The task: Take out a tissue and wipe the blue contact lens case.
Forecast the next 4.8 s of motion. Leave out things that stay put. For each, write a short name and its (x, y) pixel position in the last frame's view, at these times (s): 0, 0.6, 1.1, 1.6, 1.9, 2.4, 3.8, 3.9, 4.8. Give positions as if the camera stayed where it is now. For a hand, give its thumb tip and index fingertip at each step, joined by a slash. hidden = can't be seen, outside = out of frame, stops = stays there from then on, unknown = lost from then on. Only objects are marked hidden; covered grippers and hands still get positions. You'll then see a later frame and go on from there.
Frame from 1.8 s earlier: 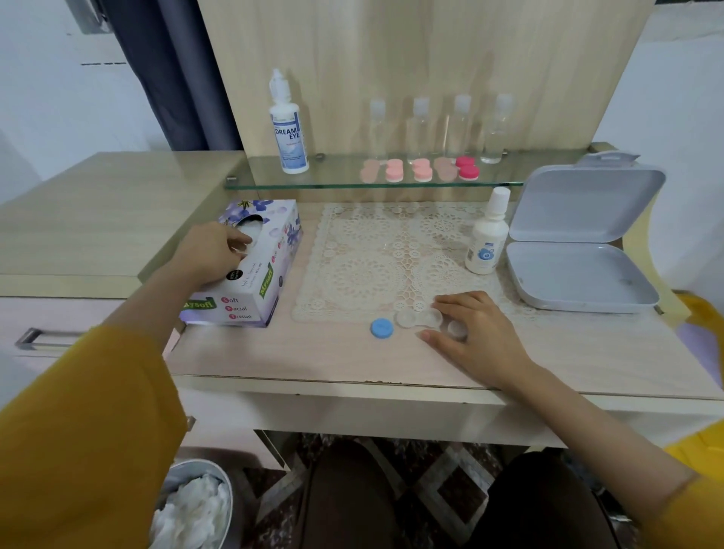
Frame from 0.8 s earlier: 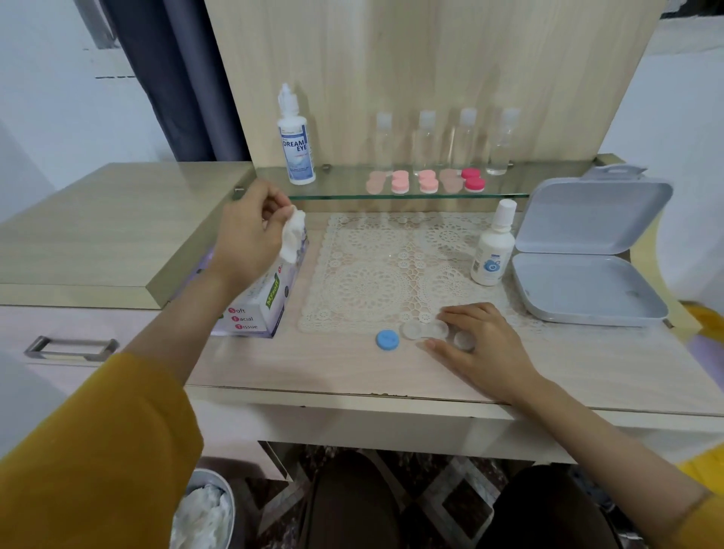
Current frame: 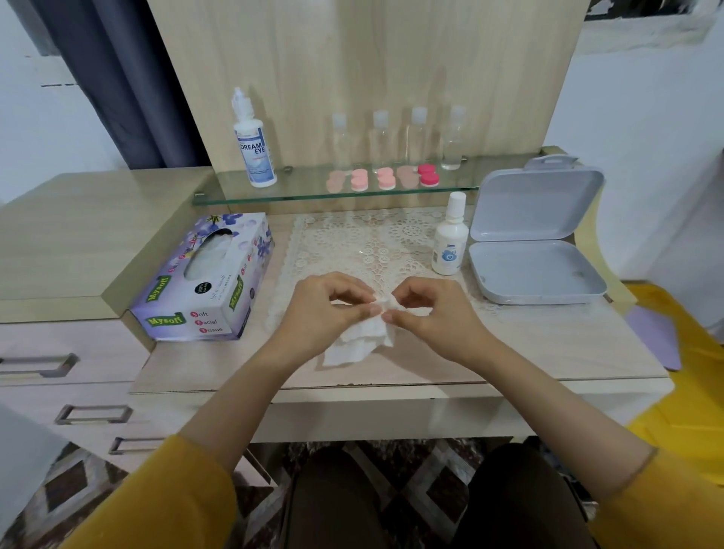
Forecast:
white tissue: (360, 334) (376, 330) (367, 328) (358, 328) (359, 330) (373, 339) (371, 321) stops
left hand: (380, 310)/(378, 304) (390, 307)/(374, 297) (372, 308)/(374, 302) (365, 307)/(370, 305) (366, 309)/(373, 304) (378, 319)/(374, 322) (374, 323)/(375, 322) stops
right hand: (383, 315)/(392, 312) (395, 313)/(414, 306) (416, 297)/(409, 299) (398, 323)/(402, 296) (396, 322)/(391, 305) (402, 330)/(398, 314) stops

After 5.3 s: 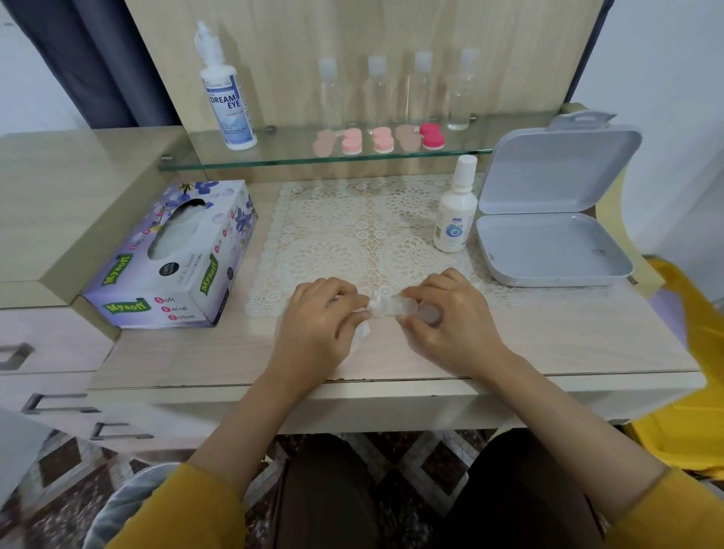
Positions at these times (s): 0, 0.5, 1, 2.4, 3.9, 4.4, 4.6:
white tissue: (364, 317) (366, 327) (362, 320) (406, 309) (406, 330) (426, 314) (439, 313)
translucent contact lens case base: (395, 306) (402, 300) (397, 294) (383, 312) (381, 319) (383, 309) (374, 297)
left hand: (363, 303)/(362, 299) (378, 301)/(380, 296) (377, 295)/(381, 292) (380, 322)/(379, 296) (380, 324)/(379, 303) (377, 319)/(372, 296) (367, 286)/(368, 284)
right hand: (401, 314)/(398, 300) (394, 306)/(398, 291) (403, 289)/(407, 282) (406, 303)/(401, 306) (398, 326)/(393, 326) (414, 314)/(413, 314) (416, 312)/(417, 306)

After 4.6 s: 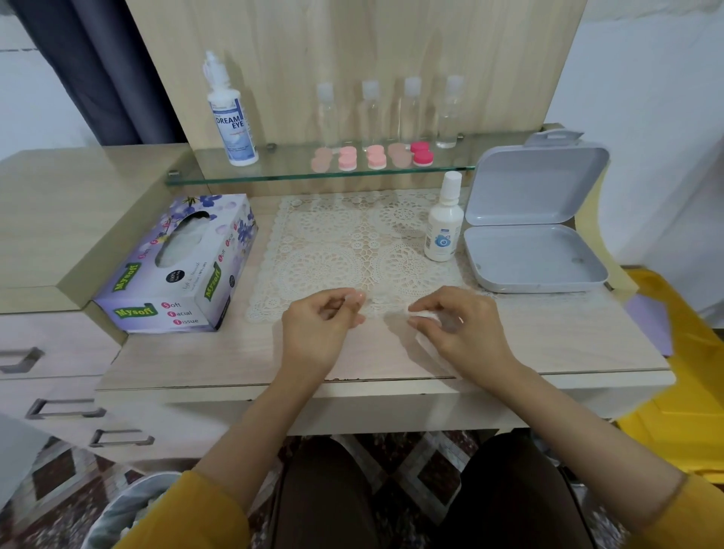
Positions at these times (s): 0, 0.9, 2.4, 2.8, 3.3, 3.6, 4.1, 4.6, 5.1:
white tissue: (428, 317) (406, 342) (368, 358) (370, 365) (377, 357) (373, 363) (370, 359) (376, 349) (401, 313)
translucent contact lens case base: (368, 302) (375, 301) (390, 309) (387, 312) (391, 306) (390, 309) (383, 310) (368, 298) (364, 289)
left hand: (361, 291)/(361, 290) (375, 303)/(366, 290) (379, 313)/(376, 299) (378, 322)/(375, 310) (380, 313)/(377, 296) (386, 322)/(377, 307) (367, 315)/(371, 303) (379, 306)/(373, 285) (363, 298)/(354, 269)
right hand: (406, 315)/(407, 310) (381, 315)/(384, 299) (402, 312)/(391, 294) (401, 315)/(388, 299) (402, 312)/(399, 301) (402, 313)/(397, 303) (393, 317)/(395, 307) (378, 331)/(390, 318) (413, 305)/(423, 308)

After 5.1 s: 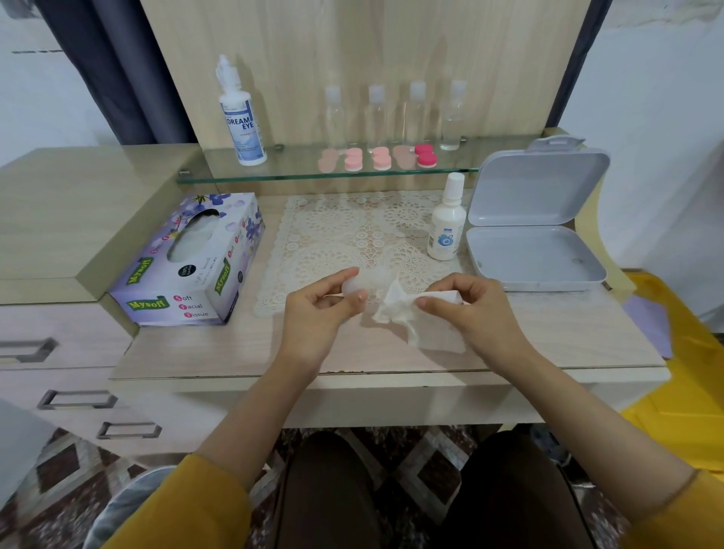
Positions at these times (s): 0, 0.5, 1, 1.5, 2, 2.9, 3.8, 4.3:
white tissue: (405, 308) (417, 331) (432, 322) (434, 327) (433, 329) (433, 329) (369, 346) (121, 485)
translucent contact lens case base: (369, 284) (383, 298) (389, 299) (392, 301) (390, 303) (372, 303) hidden hidden
left hand: (368, 293)/(360, 265) (383, 309)/(379, 280) (385, 311)/(383, 287) (387, 312)/(390, 290) (385, 313)/(388, 292) (378, 303)/(381, 293) (293, 323)/(292, 307) outside/(2, 544)
right hand: (416, 301)/(426, 303) (404, 317)/(401, 312) (410, 305)/(421, 299) (410, 301)/(405, 290) (410, 305)/(407, 292) (417, 294)/(411, 290) (330, 314)/(323, 321) (40, 500)/(43, 501)

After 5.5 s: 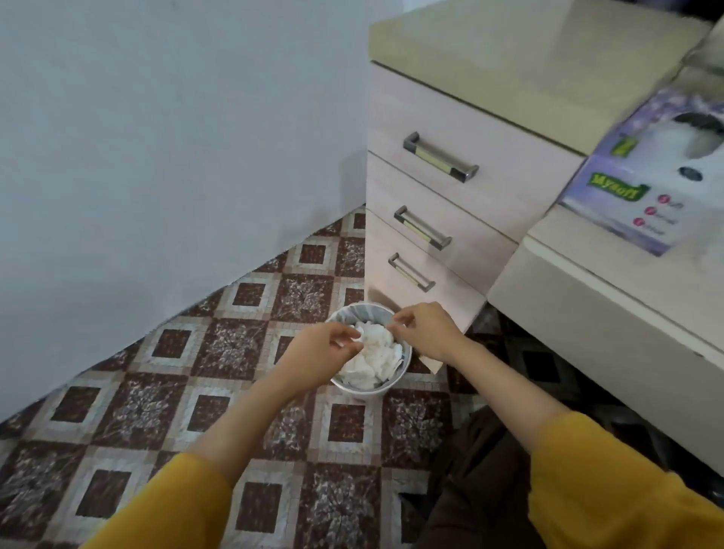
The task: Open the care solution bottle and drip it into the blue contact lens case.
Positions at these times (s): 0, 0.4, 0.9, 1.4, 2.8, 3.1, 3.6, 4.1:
left hand: (362, 341)/(362, 335) (472, 347)/(467, 328) outside outside outside outside outside outside
right hand: (387, 321)/(392, 321) (482, 333)/(477, 337) outside outside outside outside outside outside

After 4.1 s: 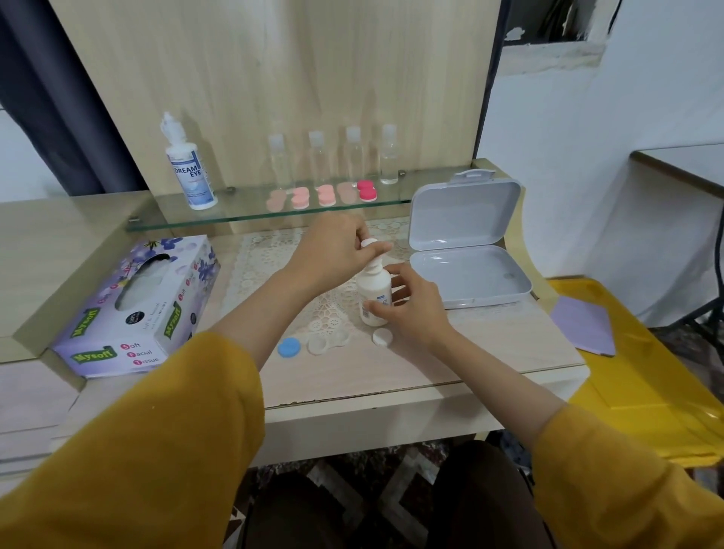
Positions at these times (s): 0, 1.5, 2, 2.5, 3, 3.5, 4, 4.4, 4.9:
small white care solution bottle: (374, 292) (360, 306) (357, 310) (356, 310) (355, 311) (385, 305) stops
white bottle cap: (370, 248) (257, 323) stops
left hand: (388, 240)/(363, 249) (329, 349)/(319, 330) stops
right hand: (363, 300)/(377, 271) (375, 316)/(350, 285) (371, 313)/(340, 291) (359, 309)/(331, 288) (356, 311)/(330, 289) (384, 312)/(358, 281) stops

